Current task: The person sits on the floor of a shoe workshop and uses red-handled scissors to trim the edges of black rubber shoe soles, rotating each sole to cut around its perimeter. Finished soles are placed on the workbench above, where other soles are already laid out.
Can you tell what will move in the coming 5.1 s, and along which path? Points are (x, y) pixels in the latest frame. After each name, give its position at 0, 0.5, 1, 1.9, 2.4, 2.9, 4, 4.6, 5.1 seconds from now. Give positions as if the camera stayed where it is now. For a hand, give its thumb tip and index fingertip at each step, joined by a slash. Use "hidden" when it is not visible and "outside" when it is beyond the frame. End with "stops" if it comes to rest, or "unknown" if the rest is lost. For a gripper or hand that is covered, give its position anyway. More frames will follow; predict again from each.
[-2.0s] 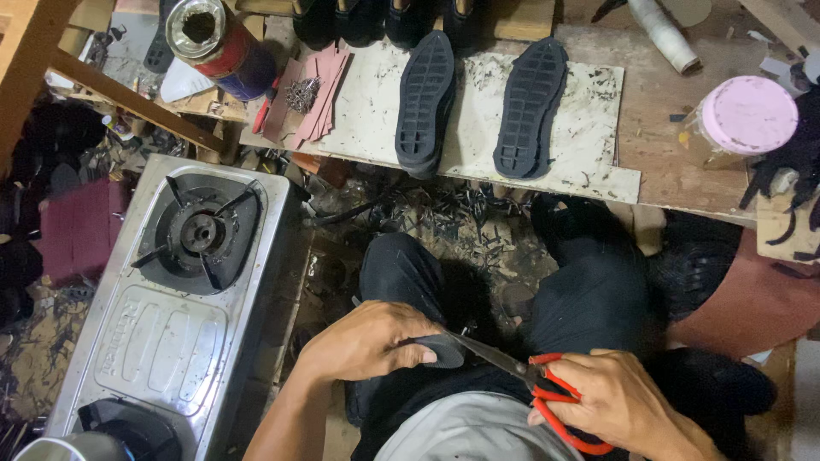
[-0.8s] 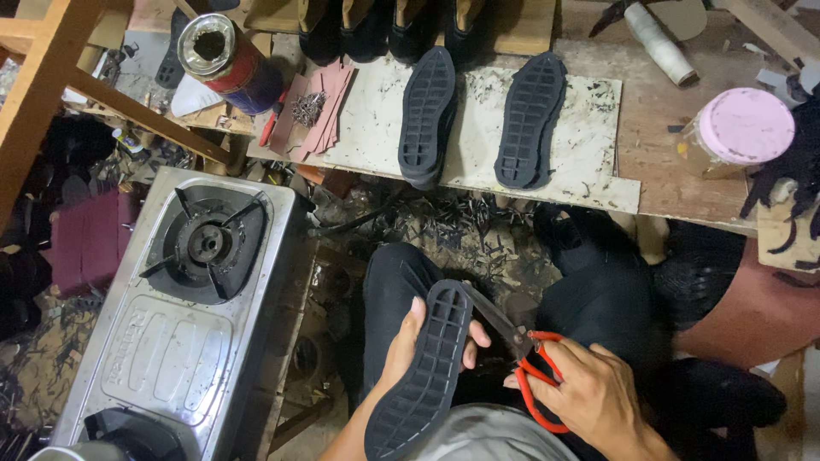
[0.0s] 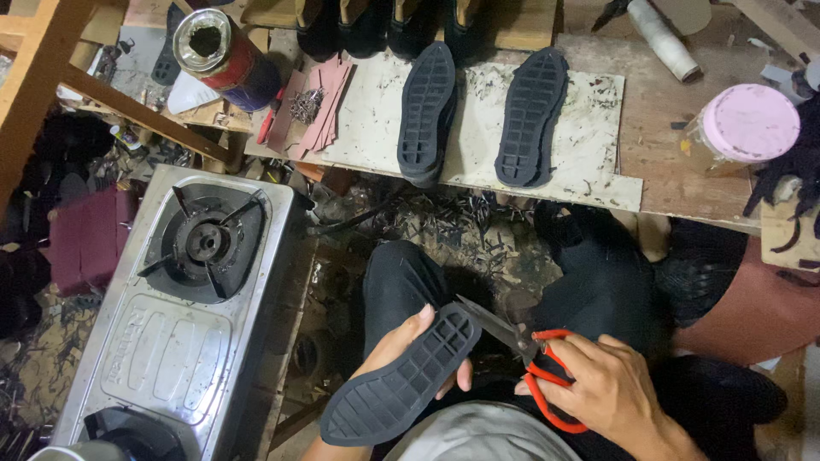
red-handled scissors: (525, 343) (540, 358) (553, 350) (544, 362) (535, 360) (547, 349) (549, 329) (548, 338) (553, 334)
black rubber sole: (402, 379) (393, 383) (425, 323) (419, 102) (424, 103) (426, 137) (452, 312) (451, 345) (446, 360)
left hand: (424, 306)/(466, 348) (431, 320)/(462, 366) (422, 314)/(414, 252) (422, 153)/(406, 159) (425, 160)/(416, 157) (424, 190)/(413, 179) (459, 300)/(469, 282) (464, 328)/(476, 318) (463, 350)/(474, 342)
right hand: (533, 390)/(544, 348) (554, 396)/(558, 345) (558, 383)/(565, 345) (533, 390)/(551, 361) (521, 380)/(543, 346) (524, 358)/(538, 356) (535, 358)/(564, 313) (551, 376)/(571, 327) (545, 379)/(566, 343)

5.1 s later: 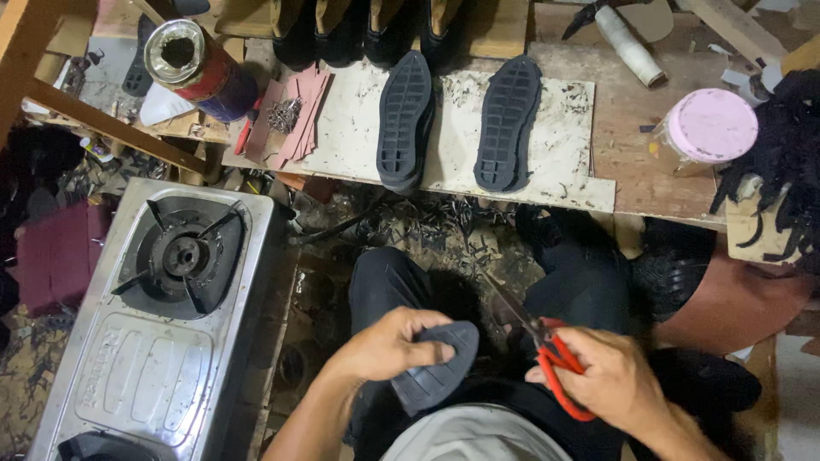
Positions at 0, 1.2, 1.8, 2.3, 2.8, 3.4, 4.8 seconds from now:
red-handled scissors: (538, 336) (577, 326) (569, 324) (503, 327) (511, 330) (524, 336) (539, 352)
black rubber sole: (434, 366) (395, 119) (345, 217) (447, 318) (448, 325) (442, 340) (428, 382)
left hand: (451, 355)/(462, 347) (405, 176)/(369, 140) (309, 242)/(309, 200) (396, 286)/(429, 268) (407, 296)/(445, 282) (412, 295)/(451, 290) (430, 320)/(464, 327)
right hand: (532, 380)/(551, 343) (543, 332)/(548, 334) (540, 334)/(549, 331) (489, 363)/(523, 323) (507, 368)/(528, 338) (523, 376)/(544, 339) (553, 392)/(560, 338)

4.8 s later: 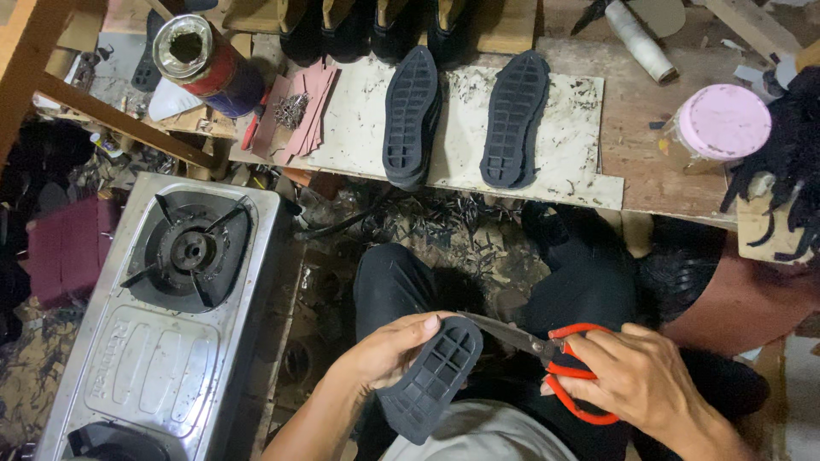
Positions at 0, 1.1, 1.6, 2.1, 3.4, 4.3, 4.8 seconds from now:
red-handled scissors: (543, 350) (540, 352) (532, 321) (519, 325) (530, 353) (521, 353) (536, 351)
black rubber sole: (432, 378) (388, 168) (404, 250) (414, 272) (383, 114) (411, 113) (411, 113)
black rubber sole: (512, 119) (512, 119) (512, 119) (512, 119) (512, 119) (512, 119) (498, 155)
left hand: (434, 317)/(468, 324) (385, 197)/(378, 159) (436, 260)/(418, 233) (452, 288)/(432, 263) (407, 142)/(361, 122) (509, 196)/(490, 152) (462, 237)/(480, 202)
right hand: (557, 390)/(565, 336) (532, 380)/(548, 354) (516, 357)/(549, 321) (509, 364)/(543, 327) (520, 375)/(539, 348) (514, 378)/(532, 351) (524, 372)/(534, 357)

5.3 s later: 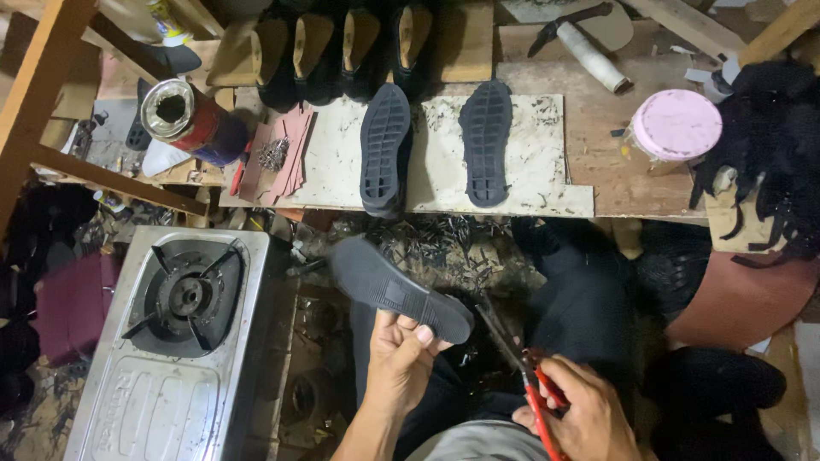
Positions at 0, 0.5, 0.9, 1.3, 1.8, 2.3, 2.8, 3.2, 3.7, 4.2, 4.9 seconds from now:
red-handled scissors: (527, 369) (509, 381) (522, 396) (520, 384) (519, 379) (507, 382) (503, 391) (503, 379) (506, 377) (502, 361) (498, 375)
black rubber sole: (400, 289) (391, 307) (396, 311) (397, 311) (426, 320) (416, 323) (425, 336) (433, 343) (441, 353) (427, 331) (428, 335)
left hand: (427, 329)/(416, 290) (420, 351)/(408, 309) (419, 361)/(403, 337) (423, 366)/(410, 330) (453, 380)/(444, 326) (429, 335)/(418, 308) (438, 347)/(430, 322) (443, 358)/(437, 331) (448, 369)/(445, 341) (413, 330)/(416, 300) (415, 337)/(423, 315)
right hand: (513, 411)/(529, 361) (507, 433)/(516, 371) (521, 452)/(527, 393) (521, 435)/(526, 373) (504, 423)/(523, 394) (498, 420)/(511, 378) (495, 429)/(505, 382) (494, 426)/(507, 370) (499, 422)/(512, 371) (492, 409)/(508, 352) (489, 420)/(500, 361)

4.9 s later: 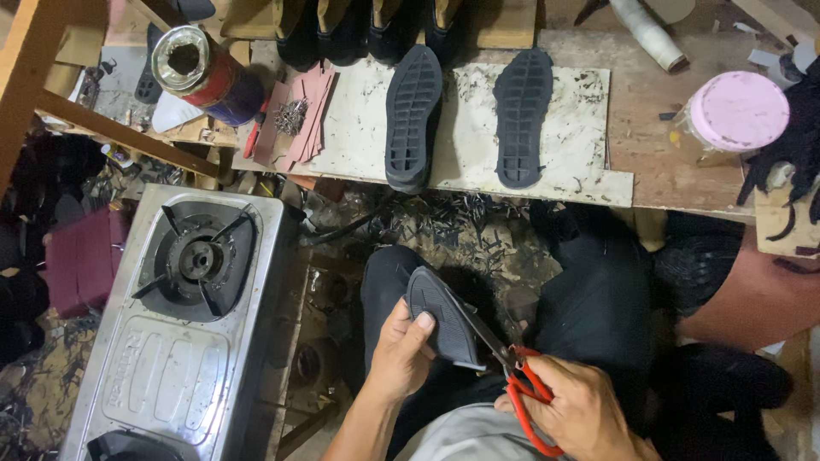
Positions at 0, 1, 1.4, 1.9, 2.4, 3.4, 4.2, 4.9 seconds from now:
red-handled scissors: (510, 361) (510, 352) (518, 362) (542, 396) (547, 384) (545, 406) (550, 373) (534, 353)
black rubber sole: (443, 318) (455, 343) (452, 350) (439, 366) (440, 359) (444, 377) (461, 385) (444, 302)
left hand: (429, 318)/(437, 296) (445, 337)/(456, 329) (443, 343)/(453, 336) (436, 364)/(443, 354) (433, 356)/(439, 350) (437, 378)/(444, 366) (455, 389)/(459, 375) (443, 314)/(439, 283)
right hand: (499, 404)/(514, 347) (496, 404)/(515, 342) (514, 418)/(528, 364) (549, 454)/(560, 406) (549, 440)/(553, 377) outside/(574, 425) (555, 433)/(566, 394) (512, 385)/(525, 354)

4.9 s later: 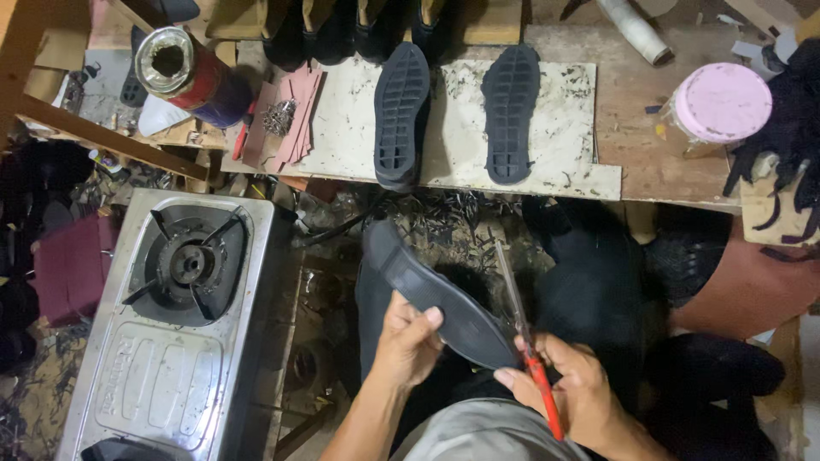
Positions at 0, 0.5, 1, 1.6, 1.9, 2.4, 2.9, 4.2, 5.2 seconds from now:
red-handled scissors: (528, 348) (514, 363) (514, 370) (514, 370) (517, 366) (506, 374) (506, 385) (496, 369) (489, 357)
black rubber sole: (438, 300) (403, 293) (392, 297) (406, 307) (415, 307) (422, 314) (425, 326) (451, 348) (446, 352)
left hand: (437, 311)/(433, 281) (404, 310)/(392, 278) (400, 314)/(387, 285) (415, 326)/(407, 293) (412, 325)/(417, 301) (416, 330)/(418, 291) (421, 322)/(418, 299) (447, 335)/(447, 309) (444, 328)/(446, 308)
right hand: (507, 381)/(519, 349) (512, 409)/(521, 354) (511, 416)/(516, 359) (511, 418)/(518, 363) (516, 419)/(521, 361) (505, 427)/(512, 373) (501, 426)/(516, 400) (494, 394)/(506, 387) (490, 382)/(494, 376)

